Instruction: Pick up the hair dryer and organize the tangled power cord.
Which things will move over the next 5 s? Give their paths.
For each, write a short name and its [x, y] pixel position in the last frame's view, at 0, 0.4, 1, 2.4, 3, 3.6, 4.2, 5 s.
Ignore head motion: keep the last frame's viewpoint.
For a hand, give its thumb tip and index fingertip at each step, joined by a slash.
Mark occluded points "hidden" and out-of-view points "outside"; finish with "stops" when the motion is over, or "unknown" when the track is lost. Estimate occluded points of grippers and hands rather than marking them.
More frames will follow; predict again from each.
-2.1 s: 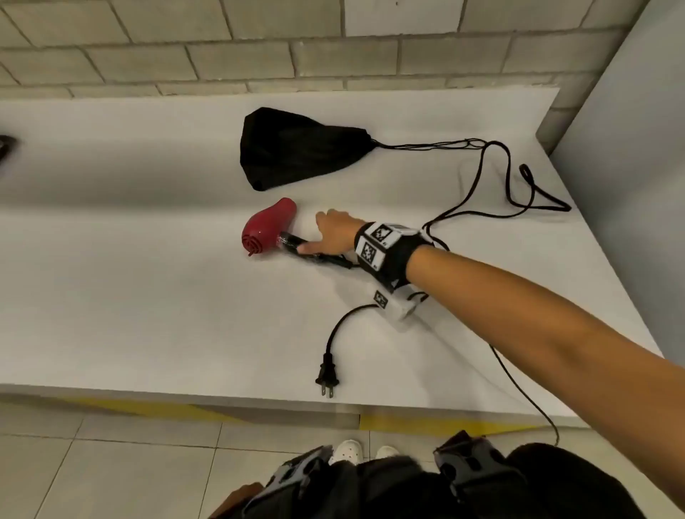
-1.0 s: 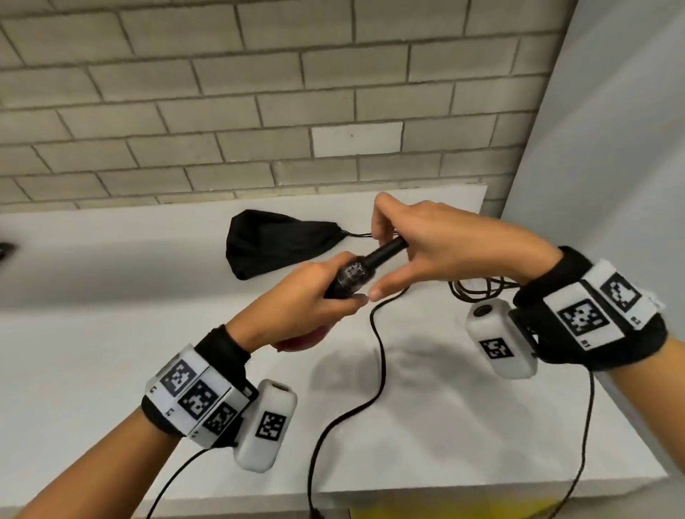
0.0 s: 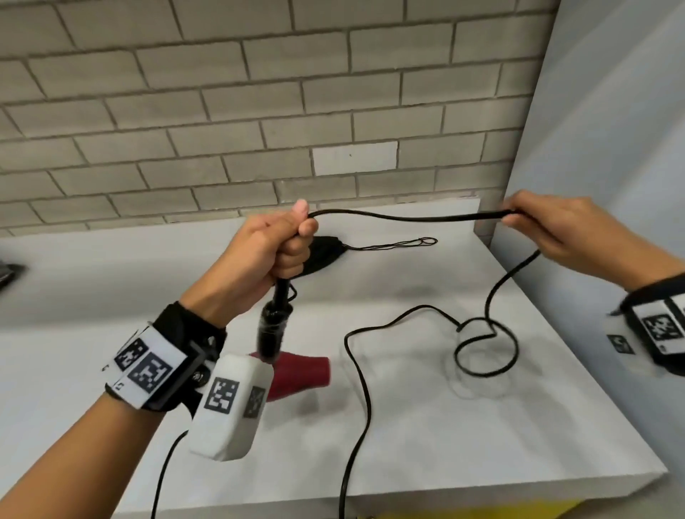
red hair dryer with black cord: [287, 375] [363, 382] [351, 386] [247, 335] [346, 367] [350, 384] [380, 407] [352, 402]
left hand: [306, 202]/[302, 234] [352, 216]/[350, 246] [382, 224]/[382, 265] [259, 183]/[255, 204] [345, 224]/[339, 248] [366, 233]/[364, 258] [406, 264]/[392, 305] [385, 283]/[373, 316]
right hand: [509, 214]/[500, 219] [408, 300]/[406, 313] [379, 265]/[414, 227] [575, 353]/[577, 349] [429, 310]/[412, 269] [438, 355]/[442, 353] [378, 277]/[397, 248] [473, 307]/[481, 313]

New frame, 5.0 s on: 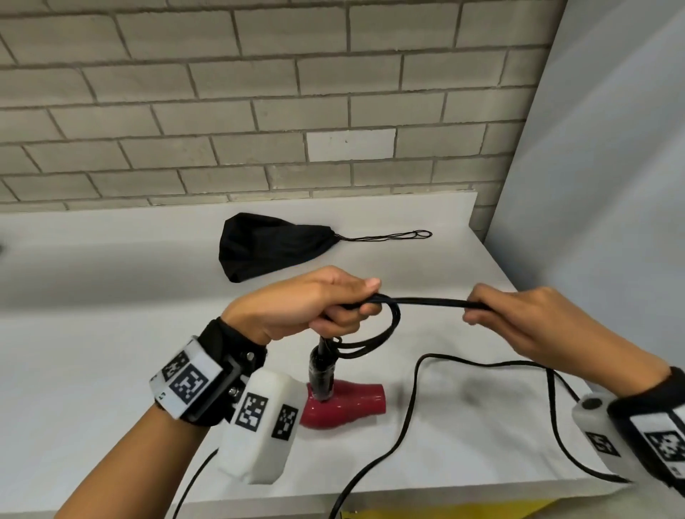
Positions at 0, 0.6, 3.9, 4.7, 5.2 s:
red hair dryer with black cord: [339, 405] [355, 397] hidden [318, 370] [326, 383]
left hand: [379, 280]/[365, 314] [362, 245]/[365, 271] unknown
right hand: [471, 308]/[478, 314] [484, 366]/[480, 359] unknown

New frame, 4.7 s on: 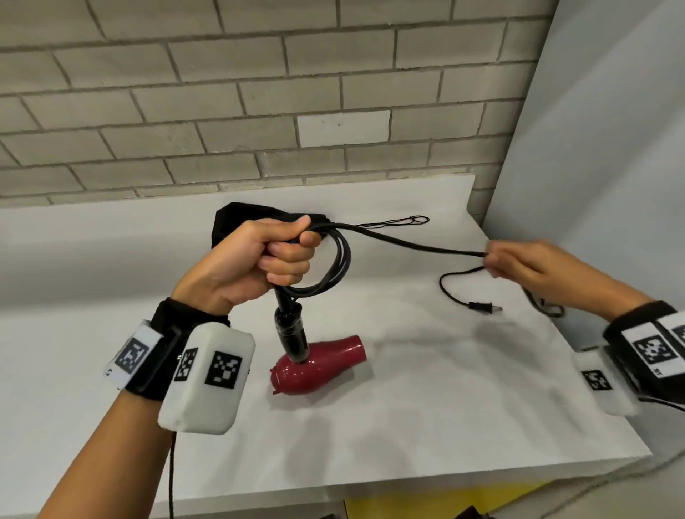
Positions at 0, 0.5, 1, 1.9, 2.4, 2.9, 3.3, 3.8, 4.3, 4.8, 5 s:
red hair dryer with black cord: [314, 366] [323, 378] [357, 398] [276, 407] [340, 386] [322, 385] [324, 395] [356, 419] [351, 406] stops
left hand: [313, 221]/[306, 241] [328, 229]/[327, 249] [384, 256]/[376, 308] [329, 279]/[317, 312] [331, 243]/[329, 274] [326, 257]/[349, 277] [360, 270]/[374, 295] [373, 256]/[383, 329] [369, 258]/[373, 305] [377, 268]/[373, 310] [362, 280]/[364, 322]
right hand: [491, 252]/[493, 275] [436, 346]/[409, 342] [362, 295]/[346, 291] [558, 233]/[589, 238] [472, 316]/[447, 316] [445, 348]/[452, 356] [366, 374]/[379, 377] [355, 290]/[398, 232] [391, 321]/[385, 321] [391, 295]/[386, 297] [388, 298]/[385, 300]

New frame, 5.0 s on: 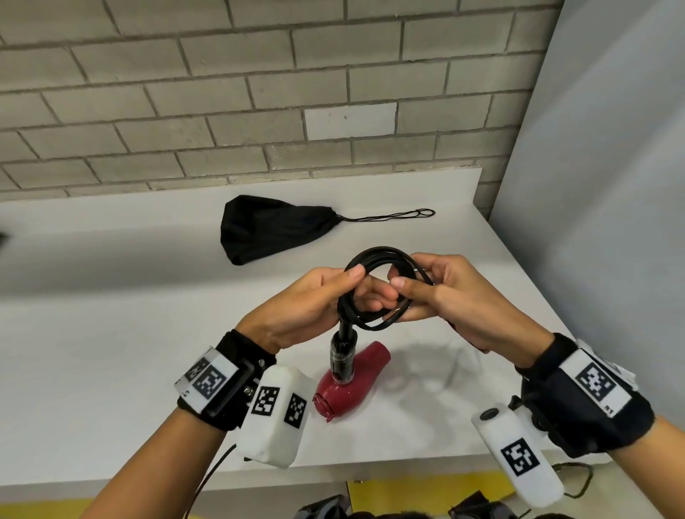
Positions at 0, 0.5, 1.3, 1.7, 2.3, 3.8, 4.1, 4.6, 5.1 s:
red hair dryer with black cord: [350, 382] [349, 386] [334, 351] [353, 366] [340, 385] [326, 354] [353, 359] [372, 399] [363, 380]
left hand: [364, 262]/[366, 302] [346, 224]/[337, 272] [335, 212]/[354, 249] [377, 244]/[395, 294] [357, 234]/[328, 272] [334, 222]/[354, 244] [376, 244]/[385, 285] [391, 258]/[381, 298] [405, 270]/[400, 307]
right hand: [390, 282]/[387, 284] [417, 290]/[420, 293] [486, 348]/[426, 360] [383, 290]/[343, 309] [490, 204]/[494, 229] [461, 345]/[417, 331] [382, 289]/[357, 299] [407, 237]/[410, 233] [412, 270]/[407, 275]

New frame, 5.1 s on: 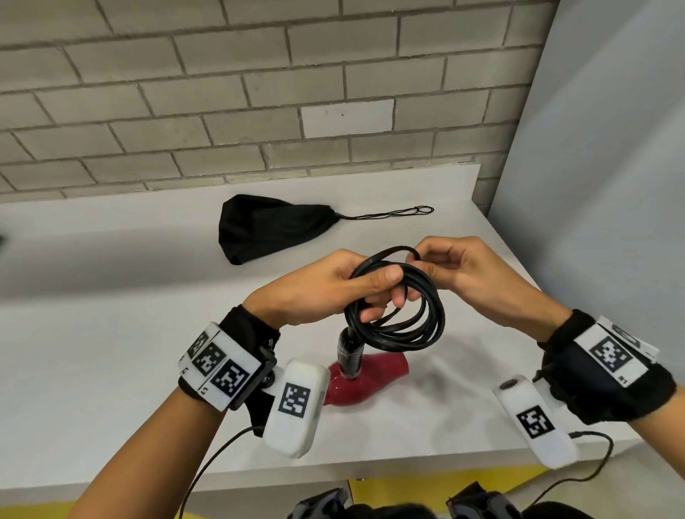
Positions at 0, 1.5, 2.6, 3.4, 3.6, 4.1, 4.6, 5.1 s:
red hair dryer with black cord: [362, 380] [364, 353] [359, 348] [363, 348] [361, 348] [363, 347] [363, 350] [368, 349]
left hand: [403, 269]/[398, 306] [388, 229]/[374, 242] [379, 227]/[364, 218] [406, 246]/[410, 248] [390, 236]/[394, 240] [397, 233]/[402, 236] [395, 237]/[401, 235] [384, 255]/[400, 227]
right hand: [411, 268]/[405, 273] [416, 234]/[379, 245] [373, 301]/[365, 284] [392, 255]/[384, 261] [402, 231]/[376, 266] [390, 262]/[371, 254] [388, 265]/[378, 267] [393, 250]/[399, 245]

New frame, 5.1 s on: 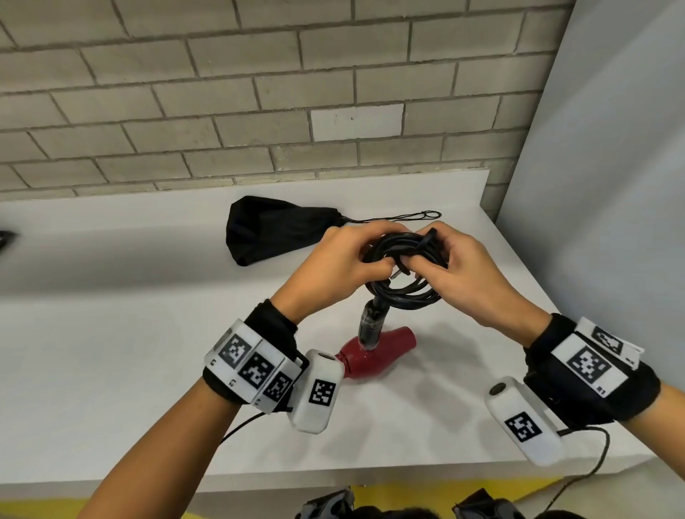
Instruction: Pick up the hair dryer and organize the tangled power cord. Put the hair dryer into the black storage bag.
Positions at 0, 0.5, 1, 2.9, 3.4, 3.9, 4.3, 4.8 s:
red hair dryer with black cord: [375, 354] [373, 352] [374, 351] hidden hidden [400, 251] stops
left hand: [392, 260]/[409, 232] [403, 258]/[418, 224] [415, 253]/[416, 235] unknown
right hand: [401, 255]/[408, 250] [395, 283]/[390, 263] [431, 285]/[445, 274] unknown

